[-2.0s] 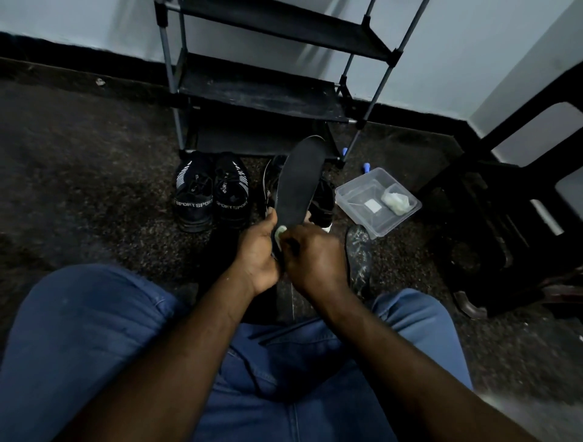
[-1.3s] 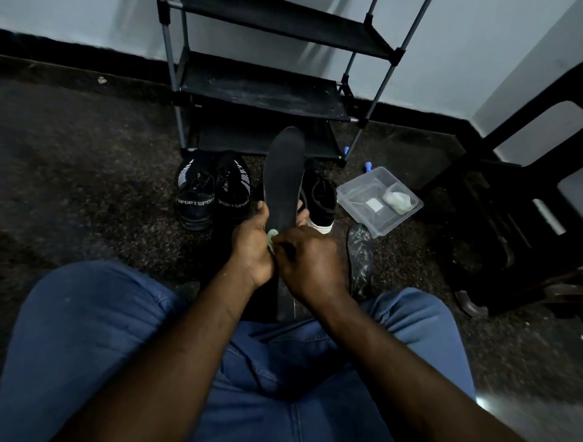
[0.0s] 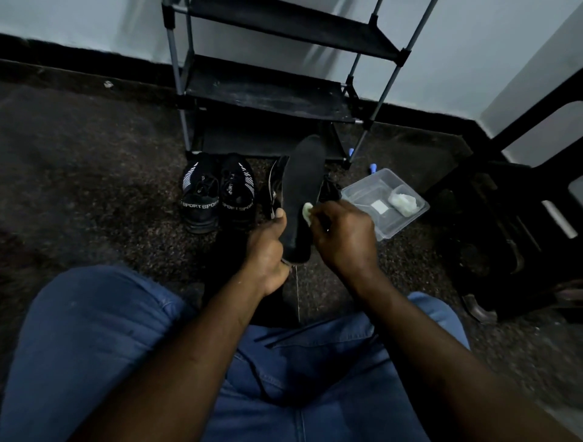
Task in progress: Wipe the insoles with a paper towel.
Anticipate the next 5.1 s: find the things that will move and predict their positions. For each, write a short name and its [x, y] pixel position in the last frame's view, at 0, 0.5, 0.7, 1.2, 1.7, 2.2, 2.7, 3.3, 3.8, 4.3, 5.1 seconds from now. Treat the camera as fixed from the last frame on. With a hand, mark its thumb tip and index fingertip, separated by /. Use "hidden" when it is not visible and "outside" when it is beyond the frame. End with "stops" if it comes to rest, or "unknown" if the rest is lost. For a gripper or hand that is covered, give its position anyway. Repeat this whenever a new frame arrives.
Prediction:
clean black insole: [300, 199] [296, 196] [303, 194] [316, 209] [297, 203] [294, 197] [290, 201] [313, 267] [311, 268] [316, 254] [311, 279]
black insole with white smears: [368, 265] [368, 265] [368, 265] [368, 265] [368, 265] [368, 265] [368, 265] [368, 265] [368, 265] [368, 265] [401, 247]
small wad of paper towel: [308, 213] [282, 252] [306, 222] [298, 219] [292, 257] [284, 253] [327, 256] [352, 271] [353, 260] [357, 253] [382, 246]
left hand: [285, 211]/[300, 215] [274, 209]/[295, 211] [285, 210]/[300, 212] [294, 220]/[312, 227] [285, 216]/[315, 222] [278, 211]/[307, 217] [278, 216]/[294, 213] [298, 279]/[310, 270] [300, 282]/[308, 279] [319, 267]/[306, 255] [365, 230]/[357, 220]
right hand: [312, 212]/[315, 215] [288, 264]/[286, 253] [310, 222]/[311, 221] [299, 228]/[298, 225] [299, 260]/[299, 260] [290, 259]/[285, 253] [332, 259]/[329, 252] [353, 270]/[349, 266] [353, 261]/[353, 257] [356, 256]/[357, 251] [383, 249]/[385, 250]

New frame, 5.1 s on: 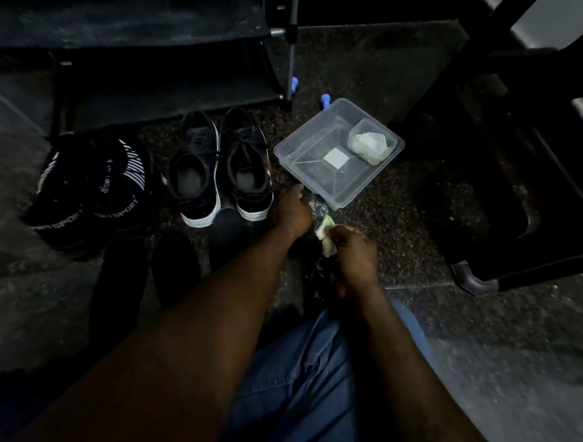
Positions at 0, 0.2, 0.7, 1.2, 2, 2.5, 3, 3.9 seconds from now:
black insole with white smears: [319, 260] [320, 259] [289, 252] [178, 303] [52, 389] [81, 368] [94, 370] [120, 355]
small wad of paper towel: [325, 231] [325, 229] [311, 219] [214, 223] [74, 235] [103, 237] [109, 223] [110, 219]
left hand: [311, 201]/[302, 188] [318, 205]/[311, 207] [281, 189]/[280, 189] [127, 178]/[179, 188] [6, 251]/[108, 247] [48, 243]/[133, 243] [79, 244]/[141, 250] [93, 238]/[166, 239]
right hand: [328, 233]/[327, 237] [328, 231]/[326, 234] [314, 222]/[320, 210] [219, 227]/[224, 214] [86, 234]/[81, 231] [115, 245]/[111, 234] [121, 238]/[112, 222] [117, 234]/[116, 215]

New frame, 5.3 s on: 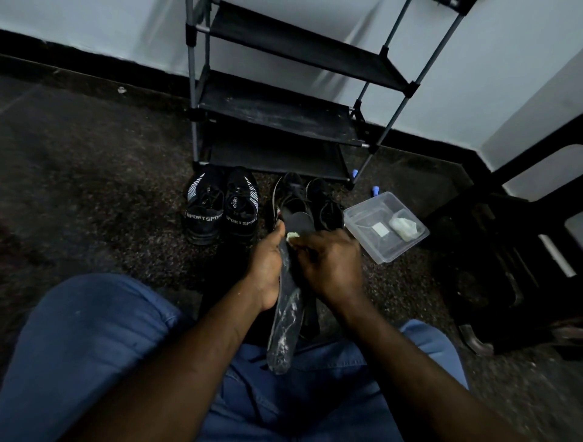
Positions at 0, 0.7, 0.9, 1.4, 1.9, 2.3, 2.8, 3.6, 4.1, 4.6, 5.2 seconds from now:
small wad of paper towel: [292, 237] [296, 244] [310, 234] [291, 237] [311, 223] [311, 225] [290, 234] [283, 246] [287, 236] [301, 220] [307, 214]
left hand: [285, 222]/[315, 238] [281, 220]/[317, 241] [284, 223]/[316, 240] [284, 220]/[316, 236] [290, 227]/[320, 239] [289, 227]/[321, 240] [273, 215]/[311, 238] [267, 211]/[321, 247] [263, 207]/[304, 229] [268, 211]/[310, 229] [271, 212]/[313, 230]
right hand: [299, 251]/[295, 241] [302, 257]/[295, 247] [315, 242]/[311, 234] [297, 251]/[292, 244] [318, 231]/[315, 224] [314, 237]/[311, 229] [295, 253]/[286, 243] [288, 262]/[280, 249] [289, 246]/[286, 237] [303, 224]/[302, 221] [310, 223]/[308, 217]

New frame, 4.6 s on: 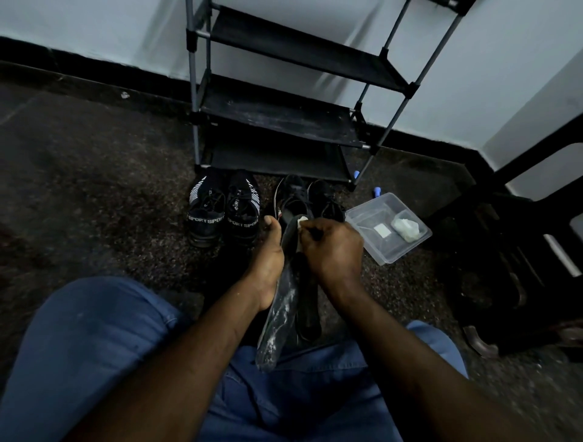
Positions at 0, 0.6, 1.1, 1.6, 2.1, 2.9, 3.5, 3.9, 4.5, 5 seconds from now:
small wad of paper towel: [302, 221] [308, 216] [303, 256] [294, 236] [311, 229] [290, 239] [306, 254] [297, 231] [310, 241] [297, 228]
left hand: [268, 213]/[310, 231] [272, 214]/[313, 231] [269, 212]/[307, 235] [282, 220]/[320, 246] [281, 217]/[314, 234] [279, 213]/[312, 238] [281, 212]/[305, 233] [284, 219]/[314, 241] [287, 215]/[307, 234] [290, 223]/[319, 243]
right hand: [303, 225]/[302, 222] [310, 225]/[309, 219] [311, 271]/[306, 262] [296, 252]/[290, 240] [315, 241]/[312, 233] [293, 256]/[287, 245] [310, 271]/[307, 258] [302, 246]/[295, 237] [313, 257]/[312, 246] [301, 243]/[296, 235]

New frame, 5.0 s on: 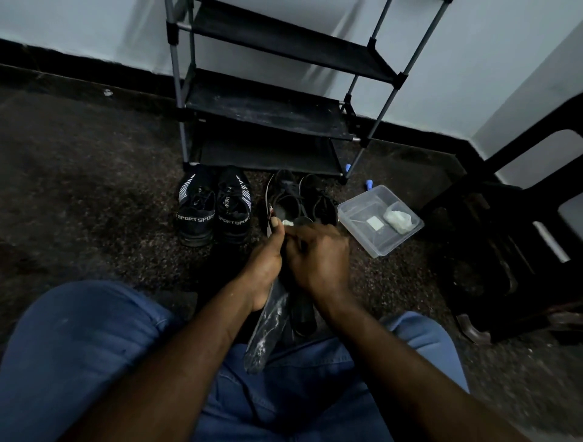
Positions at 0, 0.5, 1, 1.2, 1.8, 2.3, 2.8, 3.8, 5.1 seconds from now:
black insole with white smears: [279, 293] [275, 280] [280, 279] [288, 271] [292, 265] [289, 270] [294, 270] [286, 269] [284, 266]
small wad of paper towel: [287, 223] [291, 246] [306, 238] [317, 230] [317, 210] [296, 223] [320, 216] [296, 223] [291, 230]
left hand: [280, 219]/[310, 237] [270, 202]/[296, 224] [268, 206]/[299, 228] [277, 209]/[313, 230] [286, 216]/[318, 230] [290, 220]/[317, 233] [290, 221]/[318, 237] [284, 220]/[311, 231] [284, 219]/[311, 231]
right hand: [292, 238]/[286, 230] [296, 261]/[292, 251] [308, 243]/[306, 241] [320, 236]/[318, 233] [323, 217]/[321, 210] [303, 235]/[300, 225] [326, 219]/[325, 213] [303, 235]/[298, 226] [297, 245]/[291, 235]

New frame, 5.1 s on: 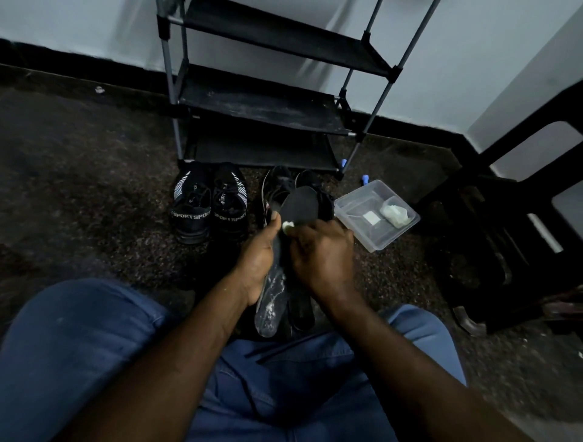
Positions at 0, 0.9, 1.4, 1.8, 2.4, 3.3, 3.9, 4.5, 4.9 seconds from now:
black insole with white smears: [281, 262] [287, 263] [286, 257] [290, 255] [294, 245] [293, 251] [300, 250] [289, 251] [298, 254]
small wad of paper towel: [288, 226] [299, 233] [306, 236] [311, 232] [315, 231] [298, 230] [319, 216] [291, 229] [306, 221]
left hand: [281, 214]/[308, 227] [281, 216]/[309, 228] [279, 211]/[310, 227] [280, 211]/[315, 232] [291, 215]/[318, 240] [297, 225]/[321, 236] [297, 221]/[321, 243] [290, 220]/[312, 233] [295, 223]/[321, 242]
right hand: [293, 240]/[288, 230] [310, 240]/[302, 234] [310, 235]/[310, 239] [316, 236]/[313, 238] [321, 241]/[317, 232] [308, 241]/[301, 232] [329, 222]/[326, 210] [302, 239]/[294, 229] [315, 227]/[312, 221]

